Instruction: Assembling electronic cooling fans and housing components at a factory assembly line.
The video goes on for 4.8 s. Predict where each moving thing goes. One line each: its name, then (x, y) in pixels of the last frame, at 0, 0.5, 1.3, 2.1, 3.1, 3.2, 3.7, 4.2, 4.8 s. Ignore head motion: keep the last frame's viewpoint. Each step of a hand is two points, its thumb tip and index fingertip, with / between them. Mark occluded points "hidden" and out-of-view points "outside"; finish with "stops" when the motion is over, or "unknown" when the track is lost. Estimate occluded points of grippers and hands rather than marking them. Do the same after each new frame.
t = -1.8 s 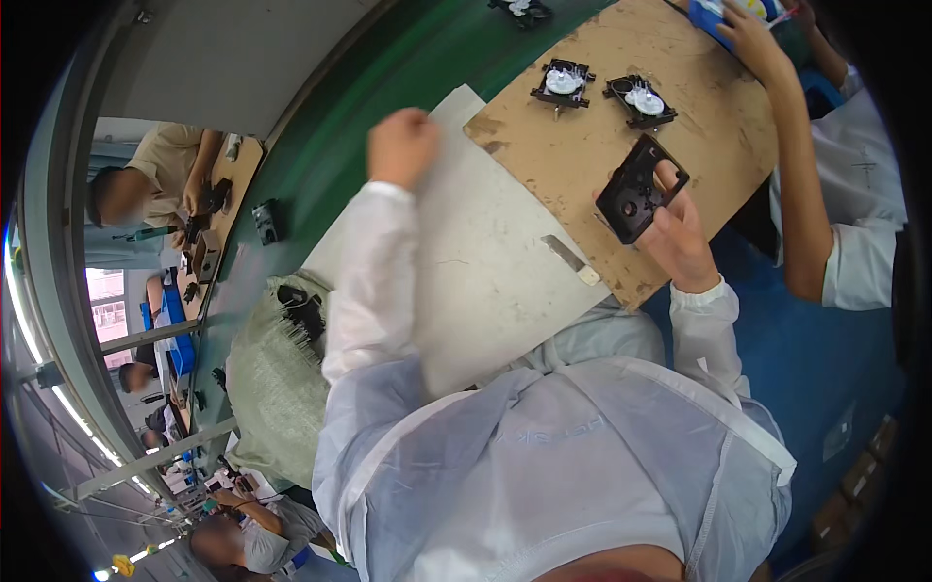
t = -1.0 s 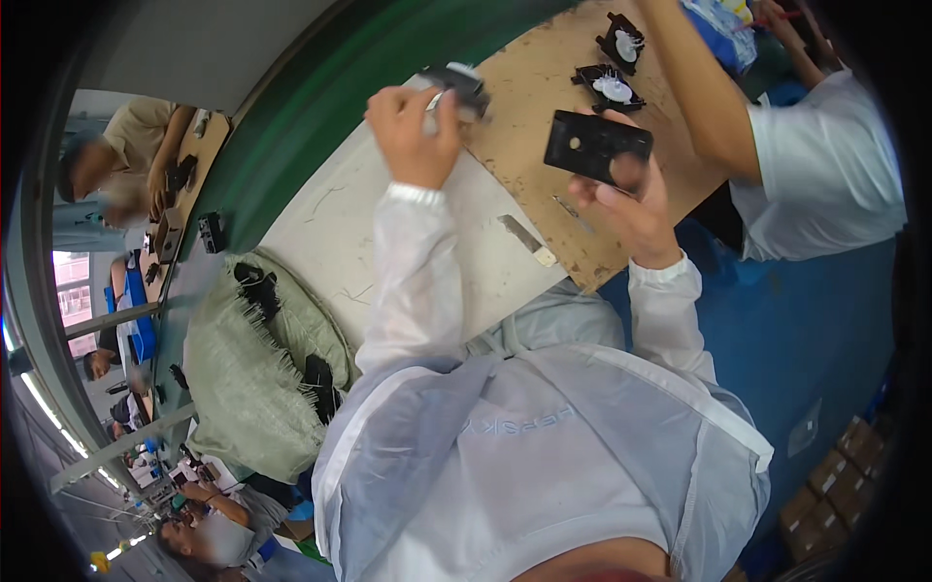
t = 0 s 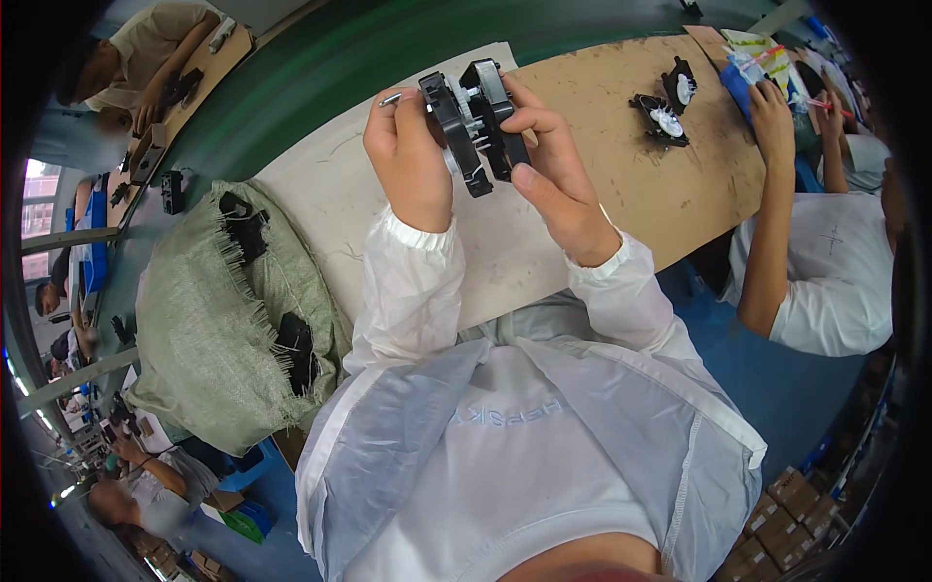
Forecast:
black plastic housing cover: (495, 119) (495, 117) (481, 131) (429, 160) (370, 30) stops
black base with white gears: (456, 132) (463, 134) (441, 157) (365, 190) hidden hidden hidden hidden hidden
black plastic housing cover: hidden hidden hidden hidden (313, 170) (454, 132) (718, 223) (725, 222) (605, 104)
black base with white gears: (660, 121) (660, 121) (660, 121) (660, 121) (660, 121) (660, 121) (660, 121) (648, 100) (557, 107)
left hand: (407, 95)/(428, 97) (416, 102)/(432, 103) (416, 117)/(428, 115) (452, 184)/(416, 147) (314, 197)/(297, 136) (453, 172)/(467, 97) (645, 163)/(624, 162) (626, 116)/(616, 116) (503, 54)/(515, 60)
right hand: (512, 176)/(500, 124) (508, 177)/(502, 132) (497, 187)/(517, 146) (476, 111)/(445, 64) (353, 97)/(348, 144) (453, 69)/(396, 121) (724, 238)/(712, 194) (732, 238)/(723, 191) (619, 104)/(590, 72)

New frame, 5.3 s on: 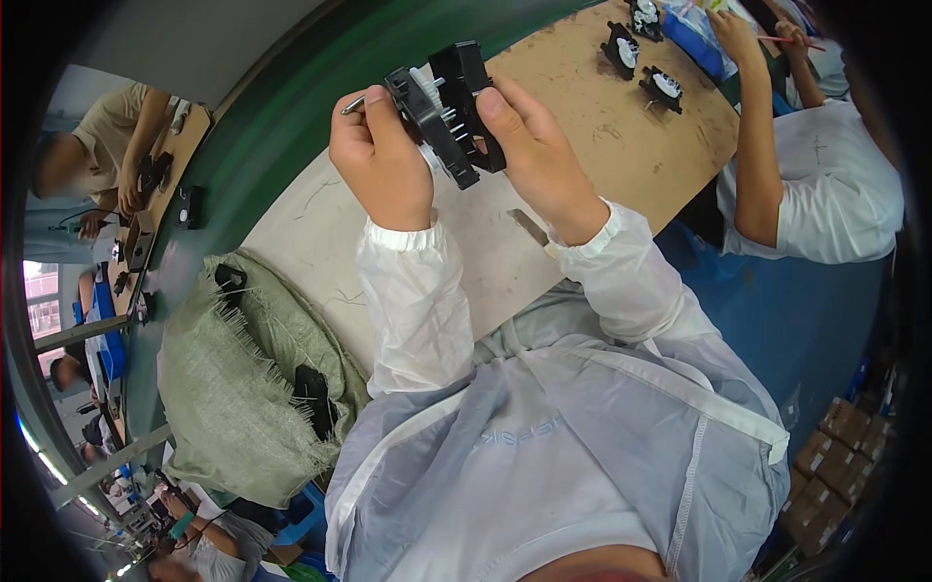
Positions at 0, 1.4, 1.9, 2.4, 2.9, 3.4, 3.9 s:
black plastic housing cover: (470, 102) (357, 148) (333, 141) (341, 72) (187, 246) stops
black base with white gears: (433, 127) (344, 144) (338, 141) hidden hidden hidden hidden
black plastic housing cover: hidden hidden hidden hidden (512, 169) (647, 158) (599, 124)
black base with white gears: (622, 51) (622, 51) (622, 51) (622, 51) (622, 51) (565, 69) (527, 96)
left hand: (373, 94)/(389, 94) (426, 152)/(389, 121) (360, 214)/(314, 196) (222, 272)/(220, 256) (483, 146)/(494, 124) (548, 93)/(539, 98) (485, 61)/(486, 65)
right hand: (480, 96)/(460, 77) (461, 111)/(420, 78) (365, 73)/(353, 85) (382, 54)/(381, 44) (490, 176)/(453, 123) (678, 151)/(645, 128) (639, 131)/(618, 102)

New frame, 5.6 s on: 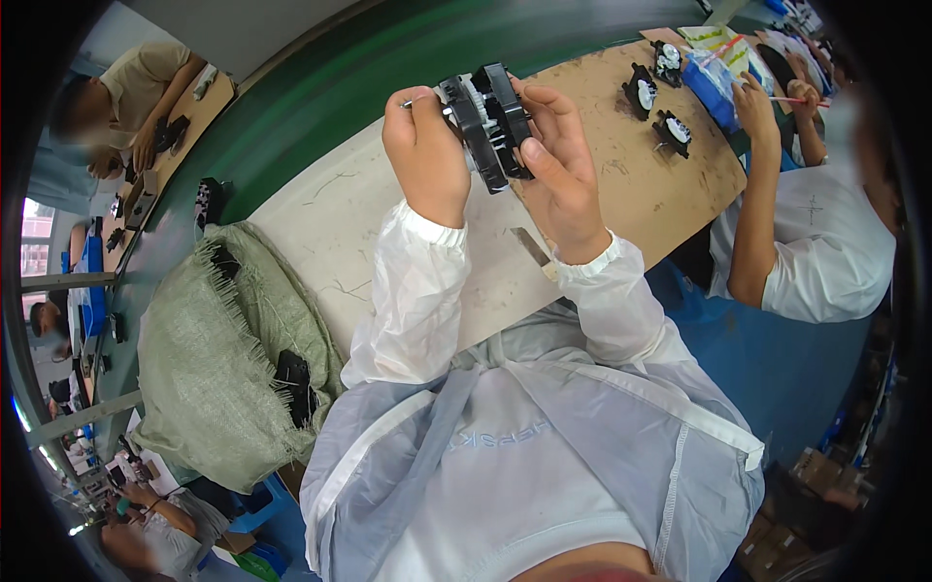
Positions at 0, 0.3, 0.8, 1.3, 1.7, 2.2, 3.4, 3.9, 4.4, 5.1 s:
black plastic housing cover: (505, 116) (500, 122) (490, 121) (426, 142) (376, 148) hidden (169, 251) stops
black base with white gears: (473, 132) (476, 134) (475, 133) (414, 128) (370, 148) hidden hidden hidden hidden hidden
black plastic housing cover: hidden hidden hidden hidden hidden (300, 363) (686, 155) (640, 126) (541, 106) (531, 110)
black base with white gears: (641, 90) (641, 90) (641, 90) (641, 90) (641, 90) (641, 90) (588, 87) (551, 96) (505, 107) (496, 113)
left hand: (420, 98)/(438, 97) (421, 102)/(435, 101) (429, 100)/(440, 98) (454, 169)/(423, 129) (395, 204)/(356, 167) (303, 376)/(276, 352) (575, 110)/(565, 112) (511, 60)/(513, 65) (452, 61)/(467, 69) (455, 69)/(466, 76)
right hand: (525, 149)/(522, 89) (523, 150)/(533, 85) (512, 148)/(517, 78) (493, 88)/(479, 46) (419, 83)/(394, 85) (386, 48)/(376, 38) (702, 148)/(667, 111) (649, 113)/(619, 89) (550, 81)/(522, 50) (547, 79)/(506, 55)

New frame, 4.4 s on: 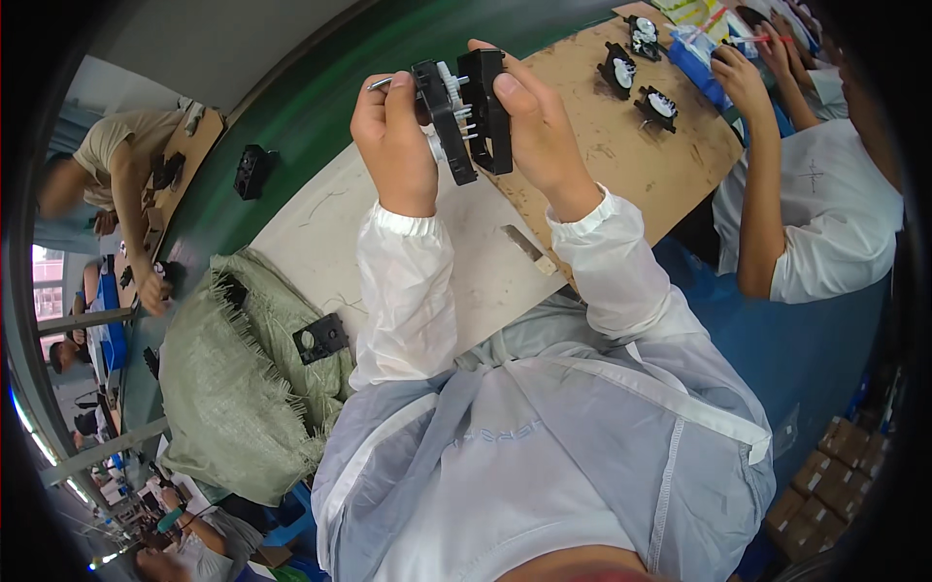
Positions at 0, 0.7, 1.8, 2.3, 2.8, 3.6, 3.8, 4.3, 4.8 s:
black plastic housing cover: (488, 111) (477, 116) (352, 169) (340, 97) (281, 157) stops
black base with white gears: (446, 121) (452, 122) (344, 164) hidden hidden hidden hidden hidden hidden
black plastic housing cover: (320, 338) (320, 338) (320, 338) (322, 333) (669, 151) (670, 204) (637, 170) (449, 164) (434, 164)
black base with white gears: (617, 70) (617, 70) (617, 70) (617, 70) (617, 70) (574, 81) (517, 110) (394, 187) (382, 194)
left hand: (400, 79)/(418, 84) (405, 87)/(418, 90) (367, 199)/(325, 176) (337, 355)/(306, 325) (570, 78)/(567, 73) (561, 93)/(557, 96) (498, 114)/(505, 126) (346, 160)/(381, 160) (341, 168)/(375, 170)
right hand: (497, 82)/(470, 53) (493, 81)/(457, 61) (354, 94)/(341, 111) (356, 113)/(357, 90) (705, 151)/(678, 118) (716, 208)/(681, 165) (680, 166)/(636, 120) (453, 126)/(429, 106) (438, 121)/(409, 108)

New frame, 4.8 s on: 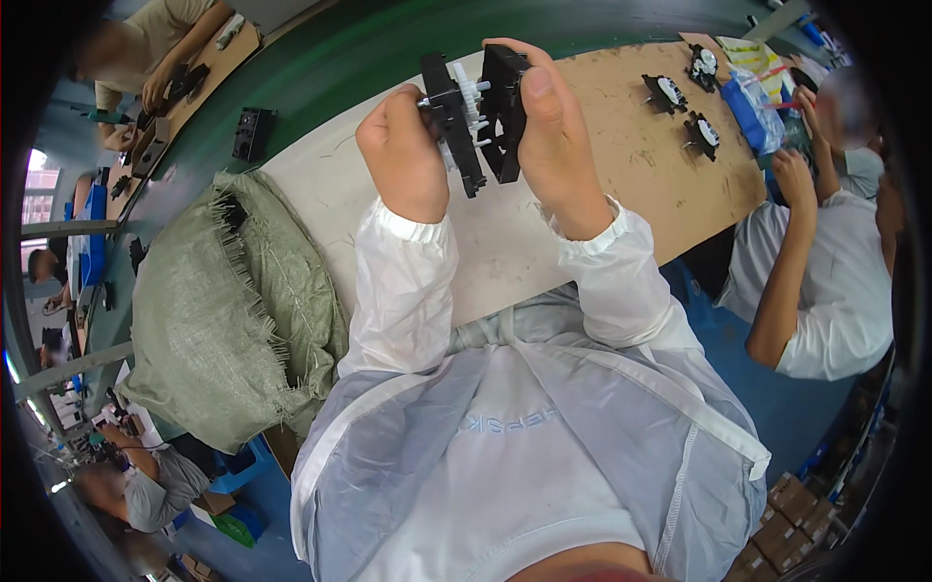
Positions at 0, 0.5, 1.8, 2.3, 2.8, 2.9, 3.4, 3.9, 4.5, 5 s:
black plastic housing cover: (505, 111) (503, 116) (478, 112) (434, 137) (415, 142) (407, 146) (295, 175) (393, 22) (418, 11) (418, 11)
black base with white gears: (453, 122) (457, 125) (460, 116) (404, 129) (397, 132) (392, 142) (285, 170) hidden hidden hidden
black plastic housing cover: hidden hidden hidden hidden hidden hidden hidden hidden (299, 154) (665, 188)
left hand: (403, 95)/(437, 106) (413, 97)/(442, 119) (433, 107)/(447, 105) (478, 163)/(421, 103) (459, 170)/(421, 130) (449, 170)/(412, 131) (329, 189)/(311, 166) (233, 226)/(228, 201) (277, 155)/(268, 139) (583, 128)/(566, 127)
right hand: (528, 71)/(488, 57) (544, 65)/(491, 58) (501, 63)/(472, 54) (489, 68)/(448, 69) (461, 84)/(442, 82) (452, 85)/(434, 88) (331, 86)/(324, 103) (379, 11)/(377, 19) (419, 117)/(398, 108) (663, 185)/(639, 168)

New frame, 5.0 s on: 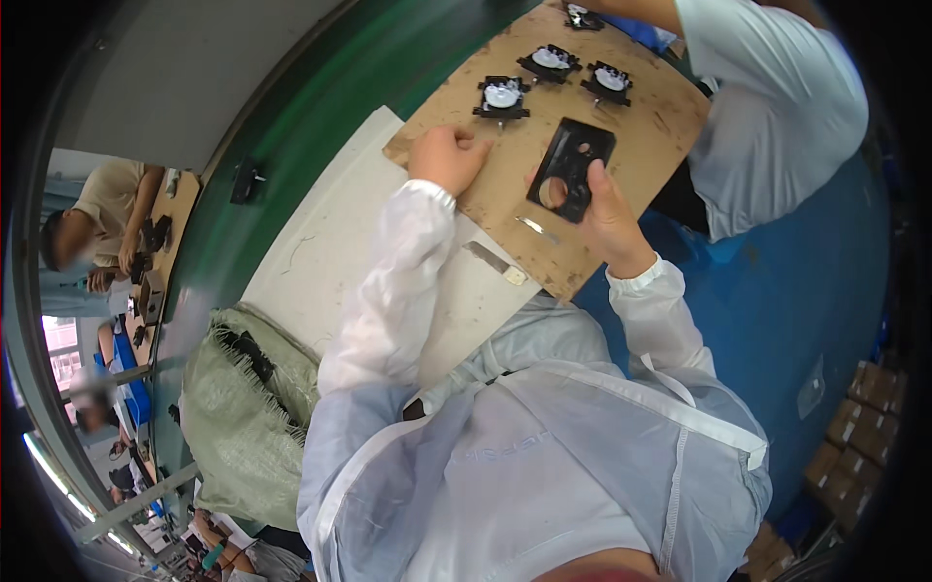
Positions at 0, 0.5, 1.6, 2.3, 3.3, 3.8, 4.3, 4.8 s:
black plastic housing cover: (571, 169) (603, 146) (404, 195) (392, 202) (348, 216) (320, 142) (299, 120) (297, 160)
black base with white gears: (501, 99) (492, 93) (326, 248) (329, 244) (286, 253) (281, 185) hidden hidden
black plastic housing cover: hidden hidden (252, 356) (252, 356) (252, 356) (252, 356) (250, 347) (437, 240)
left hand: (482, 143)/(470, 147) (477, 104)/(467, 103) (323, 168)/(348, 172) (324, 171)/(348, 172) (382, 223)/(345, 194) (313, 251)/(283, 242) (278, 360)/(266, 364) (433, 270)/(426, 238)
right hand: (564, 170)/(538, 161) (589, 166)/(592, 130) (420, 208)/(403, 173) (410, 203)/(393, 176) (388, 163)/(375, 157) (332, 116)/(329, 125) (324, 143)/(318, 136) (455, 275)/(414, 207)

